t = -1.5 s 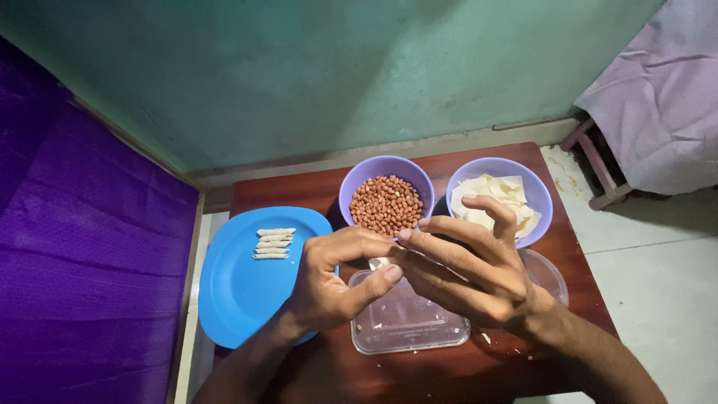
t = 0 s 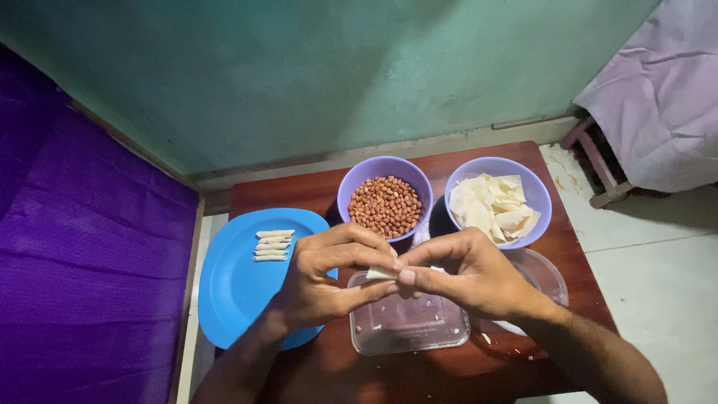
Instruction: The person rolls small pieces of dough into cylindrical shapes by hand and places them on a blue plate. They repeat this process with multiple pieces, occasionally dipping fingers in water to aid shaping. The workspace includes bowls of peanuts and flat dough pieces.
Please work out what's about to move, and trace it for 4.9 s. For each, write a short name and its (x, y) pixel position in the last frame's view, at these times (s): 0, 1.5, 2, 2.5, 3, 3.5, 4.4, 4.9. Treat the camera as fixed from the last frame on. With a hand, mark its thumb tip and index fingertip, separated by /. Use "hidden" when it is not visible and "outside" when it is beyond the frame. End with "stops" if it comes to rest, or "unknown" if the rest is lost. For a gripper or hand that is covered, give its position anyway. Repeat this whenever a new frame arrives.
small rolled dough cylinder: (388, 274) (380, 249) (378, 249) (380, 250) (385, 251) (383, 251) (397, 266) (397, 268)
left hand: (402, 284)/(402, 269) (386, 261)/(371, 226) (383, 266)/(372, 217) (385, 262)/(371, 223) (393, 265)/(377, 236) (393, 262)/(382, 242) (397, 283)/(393, 261) (398, 277)/(393, 267)
right hand: (400, 279)/(392, 278) (406, 263)/(412, 239) (413, 281)/(407, 263) (397, 268)/(401, 228) (400, 260)/(400, 246) (405, 254)/(401, 252) (401, 274)/(399, 260) (400, 279)/(397, 266)

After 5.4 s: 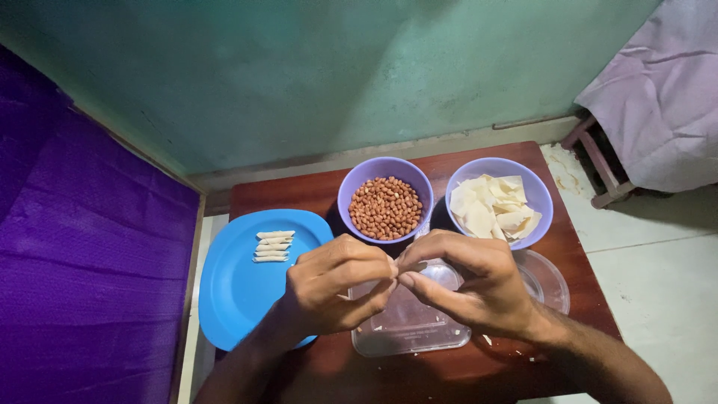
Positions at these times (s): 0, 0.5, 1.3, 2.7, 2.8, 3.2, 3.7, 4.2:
small rolled dough cylinder: (398, 270) (397, 269) (396, 268) (378, 268) (366, 273) (296, 299) (238, 282) (257, 266)
left hand: (397, 275)/(395, 273) (398, 273)/(386, 263) (402, 271)/(386, 262) (385, 270)/(377, 264) (376, 279)/(363, 259) (263, 308)/(254, 291) (224, 297)/(217, 276) (243, 274)/(238, 269)
right hand: (403, 277)/(401, 267) (404, 277)/(405, 256) (407, 274)/(404, 257) (390, 274)/(384, 265) (385, 278)/(379, 269) (313, 302)/(314, 291) (250, 282)/(251, 276) (270, 270)/(267, 262)

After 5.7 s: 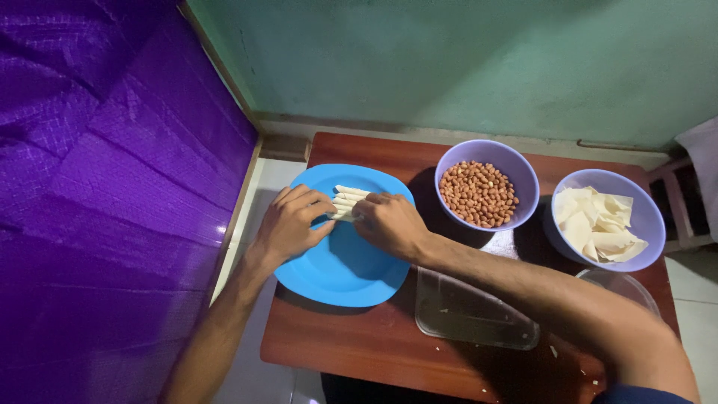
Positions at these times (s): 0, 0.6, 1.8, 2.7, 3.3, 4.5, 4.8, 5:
small rolled dough cylinder: (344, 218) (363, 218) stops
thin flat dough sheet: hidden hidden hidden hidden (641, 179) (676, 190) (668, 178) (674, 181)
left hand: (332, 221)/(332, 214) (390, 204)/(378, 209) (676, 209)/(625, 225) (587, 222)/(586, 207) (641, 182)/(640, 175) (651, 223)/(641, 186) (653, 191)/(633, 182) (658, 177)/(640, 173)
right hand: (361, 221)/(358, 215) (491, 242)/(488, 251) (694, 211)/(668, 197) (628, 200)/(616, 192) (669, 180)/(657, 179) (681, 187)/(676, 180) (683, 196)/(676, 158) (697, 189)/(684, 147)

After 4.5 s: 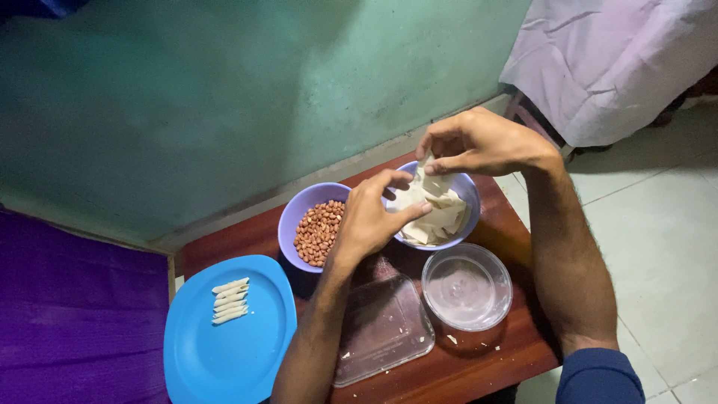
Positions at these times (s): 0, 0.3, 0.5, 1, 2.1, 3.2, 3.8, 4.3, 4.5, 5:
thin flat dough sheet: (427, 174) (410, 172) (412, 173) (424, 173) (401, 185) (419, 182) (425, 167) (414, 187) (410, 187) (404, 179)
left hand: (428, 208)/(412, 179) (412, 183)/(399, 182) (402, 174)/(392, 176) (435, 202)/(418, 167) (397, 190)/(394, 187) (405, 190)/(407, 173) (413, 196)/(415, 186) (387, 170)/(391, 167) (392, 170)/(392, 166) (399, 172)/(380, 151)
right hand: (427, 172)/(425, 165) (418, 185)/(398, 158) (425, 174)/(397, 147) (433, 162)/(403, 138) (426, 210)/(418, 195) (431, 181)/(428, 180) (436, 155)/(440, 168) (443, 191)/(440, 193) (428, 195)/(424, 183) (405, 183)/(412, 188)

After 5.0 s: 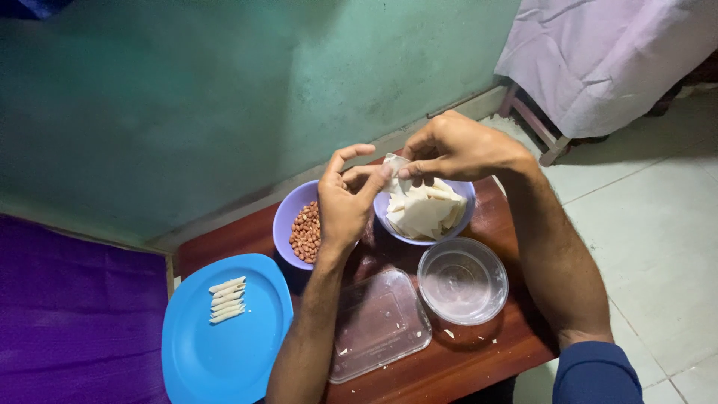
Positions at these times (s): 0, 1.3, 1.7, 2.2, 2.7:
thin flat dough sheet: (397, 174) (411, 184) hidden hidden hidden
small bunch of flat dough pieces: (423, 211) (423, 211) (432, 207) (419, 192) (383, 176)
left hand: (392, 167)/(373, 146) (407, 195)/(397, 157) (440, 227)/(430, 194) (415, 207)/(415, 186) (392, 192)/(386, 169)
right hand: (398, 178)/(405, 183) (417, 164)/(424, 173) (426, 162)/(416, 152) (425, 168)/(417, 158) (421, 213)/(404, 196)

